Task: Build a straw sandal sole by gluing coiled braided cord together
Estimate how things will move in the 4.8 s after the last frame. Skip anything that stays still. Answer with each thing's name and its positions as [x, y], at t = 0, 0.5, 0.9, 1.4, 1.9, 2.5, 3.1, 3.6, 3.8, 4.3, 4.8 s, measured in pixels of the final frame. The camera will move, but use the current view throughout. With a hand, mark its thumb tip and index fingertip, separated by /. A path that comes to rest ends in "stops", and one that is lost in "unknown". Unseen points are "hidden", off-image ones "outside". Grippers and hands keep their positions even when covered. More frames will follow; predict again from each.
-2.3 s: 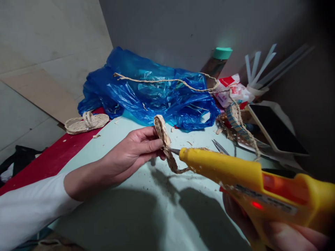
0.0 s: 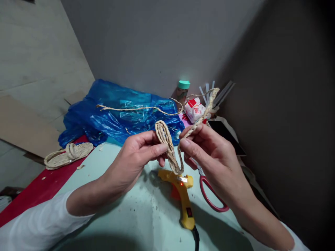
coiled straw sole with trailing braided cord: [168, 147] [173, 153] [173, 154] [173, 157] [168, 144] [159, 134] [164, 140] [165, 141] [165, 141] [163, 143] [160, 144]
left hand: [173, 144]/[179, 141] [177, 150]/[185, 142] [177, 154]/[185, 150] [175, 156]/[184, 153] [171, 142]/[173, 139] [162, 134]/[166, 133] [167, 139]/[169, 137] [169, 143]/[171, 139] [169, 145]/[172, 141] [174, 149]/[169, 143] [170, 150]/[165, 142]
right hand: [181, 139]/[181, 143] [180, 143]/[182, 149] [178, 144]/[181, 142] [178, 147]/[184, 153] [185, 138]/[176, 134] [176, 151]/[170, 134] [175, 156]/[171, 138] [177, 156]/[171, 141] [177, 155]/[171, 140] [174, 156]/[169, 143] [169, 161]/[164, 146]

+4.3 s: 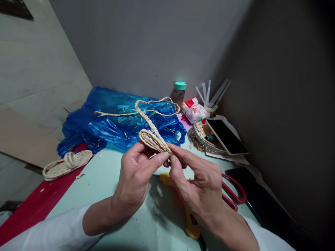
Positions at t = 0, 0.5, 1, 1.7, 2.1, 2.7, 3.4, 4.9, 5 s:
coiled straw sole with trailing braided cord: [161, 146] [158, 147] [158, 144] [166, 134] [170, 152] [174, 150] [173, 152] [173, 144] [173, 143]
left hand: [172, 152]/[167, 145] [169, 153]/[163, 145] [168, 147]/[164, 140] [162, 143]/[167, 120] [166, 152]/[181, 140] [168, 152]/[183, 137] [167, 154]/[176, 150] [167, 153]/[177, 137] [168, 153]/[177, 135]
right hand: [174, 159]/[167, 145] [168, 165]/[162, 149] [169, 159]/[162, 142] [179, 149]/[166, 141] [176, 164]/[168, 147] [181, 158]/[175, 146] [175, 165]/[173, 157] [183, 146]/[176, 149] [184, 145]/[177, 146]

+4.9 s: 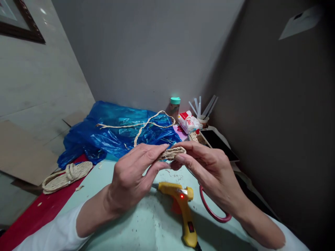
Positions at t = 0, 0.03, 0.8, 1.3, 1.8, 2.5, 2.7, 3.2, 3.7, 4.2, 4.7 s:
coiled straw sole with trailing braided cord: [170, 153] [170, 153] [172, 148] [177, 143] [183, 138] [167, 148] [160, 151] [161, 156] [160, 157] [159, 159] [158, 160]
right hand: [177, 155]/[172, 157] [178, 153]/[173, 155] [191, 141]/[184, 142] [193, 137]/[186, 137] [202, 132]/[194, 131] [174, 150]/[176, 149] [165, 159]/[166, 159] [163, 163]/[163, 179] [163, 163]/[165, 181] [163, 169]/[165, 176] [159, 171]/[162, 172]

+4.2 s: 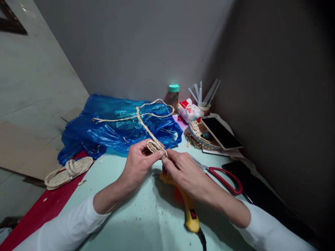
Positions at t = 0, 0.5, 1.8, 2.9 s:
coiled straw sole with trailing braided cord: [159, 150] [157, 151] [163, 147] [152, 151]
left hand: [165, 151]/[163, 149] [164, 153]/[162, 149] [166, 140]/[168, 141] [153, 132]/[153, 141]
right hand: [163, 159]/[165, 167] [159, 162]/[163, 163] [167, 155]/[171, 160] [179, 136]/[181, 144]

